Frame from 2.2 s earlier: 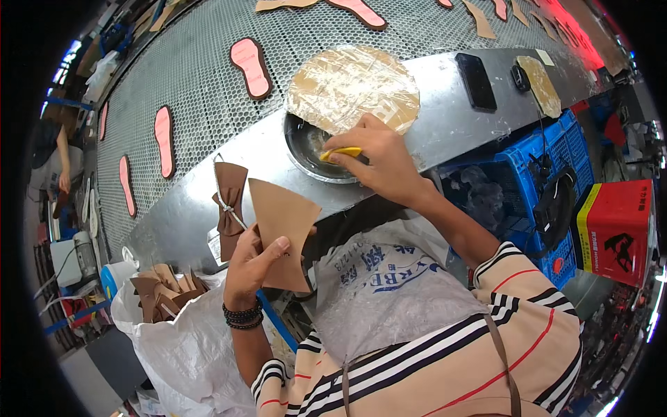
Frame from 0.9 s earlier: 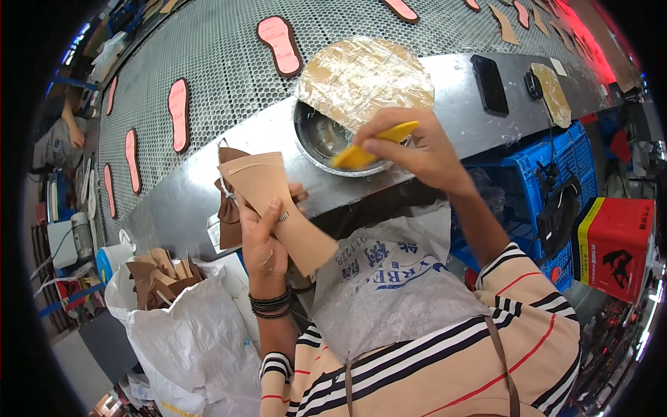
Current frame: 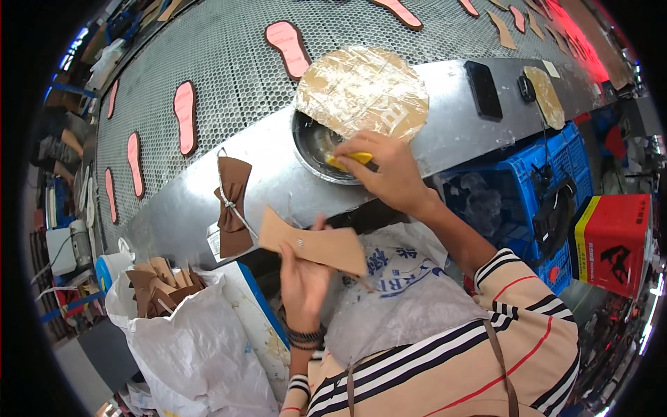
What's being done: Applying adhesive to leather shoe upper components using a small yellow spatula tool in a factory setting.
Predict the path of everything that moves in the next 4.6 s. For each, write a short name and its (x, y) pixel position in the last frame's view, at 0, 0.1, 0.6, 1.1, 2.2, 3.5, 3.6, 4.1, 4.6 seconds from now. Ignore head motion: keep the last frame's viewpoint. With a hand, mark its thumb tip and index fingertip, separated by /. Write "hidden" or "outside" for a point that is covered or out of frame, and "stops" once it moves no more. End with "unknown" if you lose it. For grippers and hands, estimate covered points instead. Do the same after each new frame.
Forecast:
yellow glue spatula: (349, 160) (348, 164) (399, 143) (347, 194) (341, 162) (453, 160) (405, 153) (342, 156) (348, 154)
bow-shaped leather upper: (311, 245) (311, 266) (287, 272) (262, 248) (251, 221) (425, 22) stops
bow-shaped leather upper: (232, 204) (232, 204) (232, 204) (232, 204) (232, 204) (232, 204) (231, 208) (261, 219) (252, 221)
left hand: (290, 242)/(298, 221) (303, 274)/(309, 249) (306, 282)/(298, 252) (288, 238)/(267, 206) (261, 201)/(237, 192) (214, 142)/(199, 138) (226, 202)/(207, 204) (263, 232)/(256, 212) (255, 229)/(252, 209)
right hand: (343, 160)/(342, 152) (343, 168)/(341, 160) (402, 131)/(393, 128) (342, 207)/(333, 194) (335, 159)/(334, 152) (452, 152)/(448, 147) (403, 151)/(401, 146) (334, 159)/(334, 152) (342, 152)/(341, 148)

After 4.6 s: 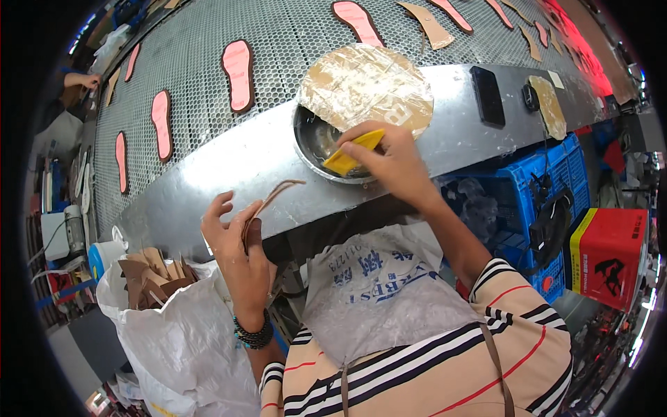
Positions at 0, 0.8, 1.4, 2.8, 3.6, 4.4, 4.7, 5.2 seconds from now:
yellow glue spatula: (352, 151) (342, 159) (359, 157) (335, 221) (352, 219) (333, 167) (339, 162) (325, 179)
bow-shaped leather upper: (255, 219) (291, 237) (278, 225) (239, 247) (233, 229) (236, 167) (240, 172) (244, 206)
left hand: (254, 223)/(252, 203) (315, 221)/(319, 204) (275, 203)/(272, 192) (258, 235)/(235, 221) (243, 216)/(228, 203) (228, 163)/(232, 140) (228, 171)/(239, 147) (209, 188)/(235, 196)
right hand: (346, 150)/(345, 145) (341, 168)/(333, 158) (351, 155)/(347, 146) (331, 231)/(326, 221) (345, 220)/(341, 217) (323, 172)/(324, 163) (331, 159)/(331, 152) (320, 170)/(320, 162)

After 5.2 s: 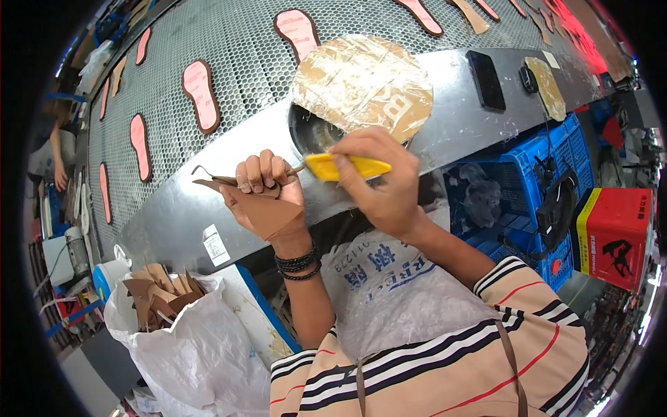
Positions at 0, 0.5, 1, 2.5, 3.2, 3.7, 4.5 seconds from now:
yellow glue spatula: (346, 167) (457, 144) (471, 132) (410, 91) (376, 142) (335, 160) (340, 175)
bow-shaped leather upper: (255, 203) outside (378, 5) stops
bow-shaped leather upper: hidden hidden hidden hidden (156, 306) (285, 254) (286, 262)
left hand: (216, 186)/(245, 193) outside (154, 156)/(150, 152) (210, 246)/(202, 216) (163, 298)/(156, 272) (291, 243)/(292, 218) (294, 243)/(298, 215)
right hand: (339, 158)/(340, 149) (456, 138)/(459, 130) (486, 121)/(480, 114) (424, 74)/(413, 69) (371, 142)/(365, 131) (327, 166)/(326, 157) (336, 195)/(328, 183)

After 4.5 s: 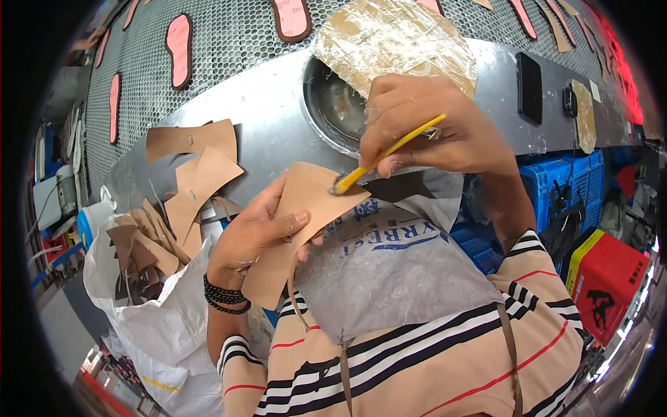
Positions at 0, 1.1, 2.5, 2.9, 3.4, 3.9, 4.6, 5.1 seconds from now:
yellow glue spatula: (388, 154) (365, 119) (365, 137) (327, 171) (345, 139) (353, 156) (316, 127) (445, 142)
bow-shaped leather upper: (296, 229) (261, 196) (224, 204) (225, 210) (205, 159) (202, 151) (229, 156) outside
left hand: (311, 212)/(318, 178) (260, 174)/(257, 156) (250, 189)/(242, 166) (251, 194)/(239, 169) (193, 152)/(221, 129) (179, 166)/(225, 125) (227, 150)/(251, 124) outside/(276, 0)
right hand: (378, 176)/(372, 160) (356, 119)/(359, 110) (356, 135)/(354, 124) (320, 176)/(317, 164) (339, 140)/(338, 130) (345, 138)/(341, 133) (315, 120)/(318, 111) (443, 132)/(449, 124)

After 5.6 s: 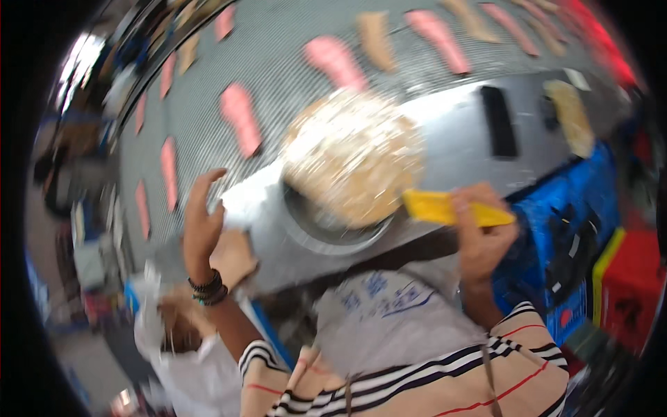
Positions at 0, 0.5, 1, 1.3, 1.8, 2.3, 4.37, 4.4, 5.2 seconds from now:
yellow glue spatula: (456, 210) (388, 223) (259, 283) (251, 270) (217, 254) (212, 274) (307, 249) (309, 251) (323, 239)
bow-shaped leather upper: (190, 245) (175, 242) (195, 251) (141, 257) (114, 322) (120, 340) (278, 316) (278, 317) (250, 296)
bow-shaped leather upper: hidden hidden hidden hidden (197, 228) (186, 278) (194, 275) stops
bow-shaped leather upper: (231, 261) (231, 261) (231, 261) (226, 260) (192, 301) (182, 297) (218, 263) stops
left hand: (221, 205)/(220, 172) (188, 240)/(183, 233) (209, 236)/(204, 228) (153, 243)/(146, 237) (116, 296)/(113, 289) (119, 323)/(116, 318) (296, 300)/(309, 279) (296, 300)/(308, 279) (241, 274)/(234, 260)
right hand: (458, 198)/(454, 197) (387, 215)/(382, 214) (265, 291)/(254, 280) (268, 274)/(258, 259) (204, 275)/(200, 257) (195, 296)/(199, 279) (304, 265)/(293, 257) (306, 268)/(294, 259) (310, 236)/(306, 229)

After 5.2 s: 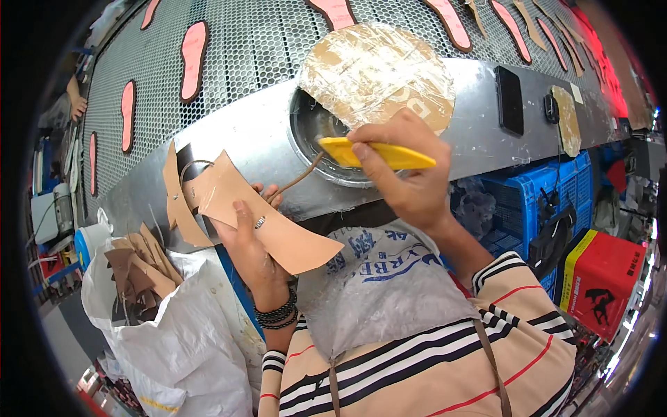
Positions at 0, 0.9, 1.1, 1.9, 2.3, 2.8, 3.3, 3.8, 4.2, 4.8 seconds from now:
yellow glue spatula: (375, 154) (354, 161) (353, 162) (347, 209) (366, 165) (365, 193) (469, 169) (522, 155) (572, 124) (533, 227)
bow-shaped leather upper: (261, 221) (267, 311) (261, 275) (252, 230) (227, 208) (230, 203) outside (496, 4) stops
left hand: (237, 198)/(224, 183) (264, 310)/(258, 269) (252, 272)/(243, 253) (246, 228)/(232, 213) (264, 204)/(216, 185) (276, 190)/(223, 176) (293, 12)/(303, 9) (195, 93)/(190, 79) (347, 281)/(362, 275) (397, 252)/(384, 240)
right hand: (358, 149)/(356, 140) (348, 163)/(346, 154) (347, 162)/(344, 153) (332, 219)/(330, 208) (355, 163)/(350, 150) (350, 179)/(347, 172) (466, 155)/(463, 149) (526, 143)/(520, 138) (579, 106)/(572, 93) (538, 210)/(537, 200)

